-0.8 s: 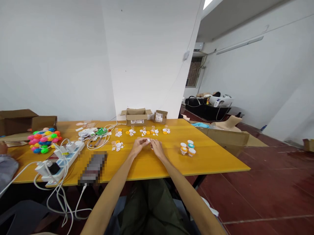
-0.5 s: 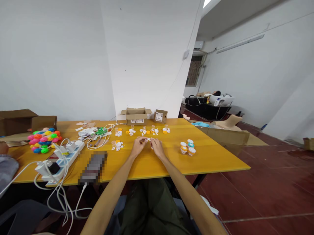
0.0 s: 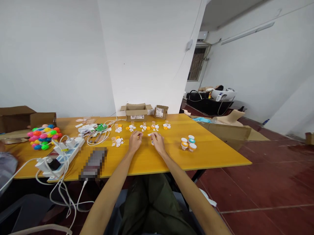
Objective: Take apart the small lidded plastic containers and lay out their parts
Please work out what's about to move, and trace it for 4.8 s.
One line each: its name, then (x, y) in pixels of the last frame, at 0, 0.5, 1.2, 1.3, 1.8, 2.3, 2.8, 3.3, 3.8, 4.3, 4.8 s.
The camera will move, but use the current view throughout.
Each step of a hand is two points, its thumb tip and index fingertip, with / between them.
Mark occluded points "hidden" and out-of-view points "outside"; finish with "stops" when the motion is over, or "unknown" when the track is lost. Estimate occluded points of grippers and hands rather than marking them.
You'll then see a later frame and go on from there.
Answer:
small white plastic piece: (149, 135) (149, 136) (147, 136) (147, 136) (147, 137) (147, 137) (147, 137) (148, 136) (146, 136) (146, 139) (144, 140)
left hand: (141, 135)/(143, 136) (140, 139)/(143, 140) (147, 138)/(147, 137) (147, 138)/(147, 137) (147, 138)/(147, 138) (148, 139)/(147, 138) (147, 138)/(148, 138) (147, 138)/(148, 137) (142, 137)/(144, 136) (141, 138)/(144, 136) (138, 139)/(142, 133)
right hand: (150, 133)/(149, 138) (150, 135)/(148, 136) (148, 136)/(146, 136) (148, 135)/(146, 136) (148, 135)/(146, 139) (147, 135)/(147, 141) (147, 134)/(148, 142) (148, 134)/(148, 142) (147, 135)/(147, 142) (147, 140)/(146, 141) (145, 141)/(144, 142)

